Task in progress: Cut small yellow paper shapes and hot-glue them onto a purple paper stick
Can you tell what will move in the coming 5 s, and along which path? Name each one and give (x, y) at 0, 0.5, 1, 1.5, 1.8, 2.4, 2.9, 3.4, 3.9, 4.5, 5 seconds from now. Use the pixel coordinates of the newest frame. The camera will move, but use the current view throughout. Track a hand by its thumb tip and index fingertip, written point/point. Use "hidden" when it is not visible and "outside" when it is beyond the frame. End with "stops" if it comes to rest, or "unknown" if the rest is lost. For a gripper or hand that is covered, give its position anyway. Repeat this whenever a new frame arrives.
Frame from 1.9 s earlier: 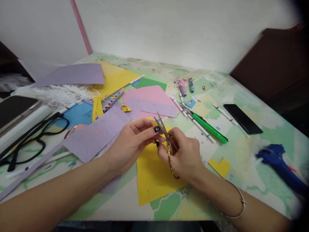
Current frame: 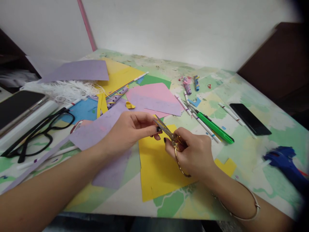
left hand: (161, 129)/(165, 128) (158, 129)/(163, 129) (157, 129)/(160, 130) (153, 130)/(159, 129) (152, 130)/(159, 130) (159, 129)/(164, 128) (161, 128)/(164, 127) (163, 128)/(163, 125) (162, 128)/(163, 126) (163, 128)/(164, 127) (159, 128)/(162, 128)

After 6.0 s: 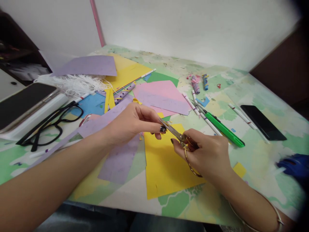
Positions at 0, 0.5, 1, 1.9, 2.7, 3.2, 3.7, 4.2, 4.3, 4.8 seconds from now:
gold-handled scissors: (182, 138) (182, 139) (181, 139) (179, 140) (177, 141) (188, 129) (182, 124) (184, 122) stops
small yellow paper cutout: (165, 128) (163, 130) (160, 132) (157, 135) (155, 137) (158, 134) (168, 128) (173, 131) stops
left hand: (163, 128)/(165, 129) (160, 132)/(163, 131) (158, 134)/(161, 132) (154, 138)/(157, 138) (152, 141)/(155, 141) (157, 136)/(159, 137) (167, 128)/(169, 128) (173, 134)/(176, 136) (173, 133)/(175, 136) (173, 135)/(180, 133)
right hand: (178, 138)/(185, 146) (178, 139)/(185, 147) (177, 140)/(185, 146) (177, 142)/(186, 147) (178, 143)/(185, 146) (183, 133)/(190, 135) (183, 129)/(179, 131) (179, 135)/(177, 137) stops

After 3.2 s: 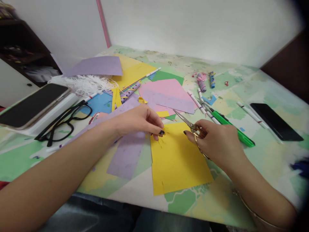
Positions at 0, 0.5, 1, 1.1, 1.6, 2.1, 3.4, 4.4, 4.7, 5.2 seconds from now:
gold-handled scissors: (194, 128) (188, 122) (191, 120) stops
small yellow paper cutout: (164, 131) (174, 126) (179, 129) (179, 130) (180, 130) (180, 129) (180, 129) (180, 130) (181, 126) (179, 128)
left hand: (163, 134)/(165, 134) (173, 125)/(175, 126) (179, 131)/(182, 134) (180, 131)/(181, 134) (179, 133)/(186, 131) (180, 130)/(186, 131) (181, 132)/(186, 136) (181, 135)/(187, 136) (179, 131)/(184, 132) (181, 132)/(182, 135)
right hand: (189, 132)/(196, 133) (189, 127)/(185, 129) (185, 133)/(183, 135) (185, 133)/(183, 135) (185, 132)/(183, 136) (186, 132)/(182, 133) (185, 133)/(181, 136) (183, 135)/(184, 137) (187, 132)/(187, 133) (182, 131)/(182, 128)

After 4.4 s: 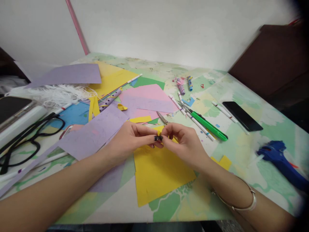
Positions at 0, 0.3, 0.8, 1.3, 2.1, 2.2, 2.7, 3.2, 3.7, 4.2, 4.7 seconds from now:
gold-handled scissors: (167, 123) (167, 123) (167, 123) (167, 123) (167, 123) (167, 123) (167, 123) (167, 123) (167, 123) (170, 128) (174, 128)
small yellow paper cutout: (159, 134) (159, 130) (158, 132) (158, 134) (160, 130) (158, 131) (159, 132) (146, 110) (142, 105) stops
left hand: (160, 139)/(165, 139) (158, 135)/(162, 135) (159, 136)/(161, 138) (157, 131)/(158, 132) (157, 131)/(159, 131) (157, 130)/(159, 131) (158, 134)/(157, 133) (143, 109)/(142, 111) (140, 96)/(137, 96) (127, 120)/(128, 119) (117, 124)/(123, 124)
right hand: (162, 138)/(163, 141) (165, 135)/(165, 136) (160, 135)/(161, 132) (160, 138)/(160, 133) (163, 132)/(163, 128) (161, 135)/(163, 128) (162, 137)/(162, 125) (176, 121)/(175, 113) (176, 122)/(173, 115) (171, 134)/(174, 131) (177, 134)/(179, 130)

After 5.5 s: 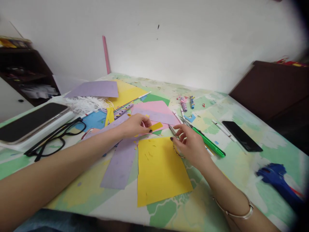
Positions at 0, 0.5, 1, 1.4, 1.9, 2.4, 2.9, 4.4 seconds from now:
short yellow paper strip: (153, 128) (161, 132) (161, 133) (162, 134) (163, 138) (164, 136) (164, 135) (160, 141)
left hand: (150, 131)/(150, 131) (158, 133)/(163, 127) (159, 143)/(160, 145) (162, 143)/(158, 142) (162, 146)/(154, 147) (165, 144)/(155, 141) (161, 142)/(162, 145) (156, 150)/(157, 153)
right hand: (174, 138)/(173, 130) (168, 141)/(166, 137) (164, 145)/(164, 141) (163, 145)/(166, 142) (164, 147)/(171, 147) (164, 147)/(170, 147) (164, 146)/(175, 142) (163, 150)/(168, 144)

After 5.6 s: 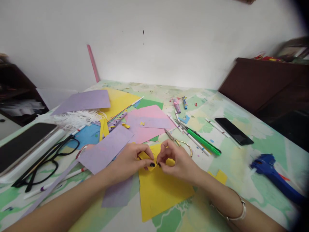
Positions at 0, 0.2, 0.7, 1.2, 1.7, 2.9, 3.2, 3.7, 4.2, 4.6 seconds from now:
gold-handled scissors: (175, 140) (172, 139) (177, 141) (159, 152) (160, 152) (159, 153) (160, 153) (162, 154) (172, 143) (171, 142)
short yellow paper strip: (150, 161) (143, 146) (140, 134) (137, 135) (140, 136) (147, 145) (148, 145) (149, 145) (147, 143) (148, 141)
left hand: (153, 161)/(153, 162) (148, 145)/(145, 146) (141, 134)/(140, 132) (140, 131)/(140, 131) (142, 134)/(144, 133) (151, 142)/(151, 144) (152, 143)/(152, 146) (152, 144)/(149, 146) (150, 143)/(152, 146) (149, 143)/(155, 144)
right hand: (161, 166)/(163, 155) (173, 148)/(173, 144) (179, 146)/(178, 140) (175, 147)/(160, 167) (176, 140)/(160, 168) (168, 152)/(154, 166) (169, 152)/(159, 168) (180, 147)/(166, 167) (173, 149)/(172, 145) (173, 146)/(168, 145)

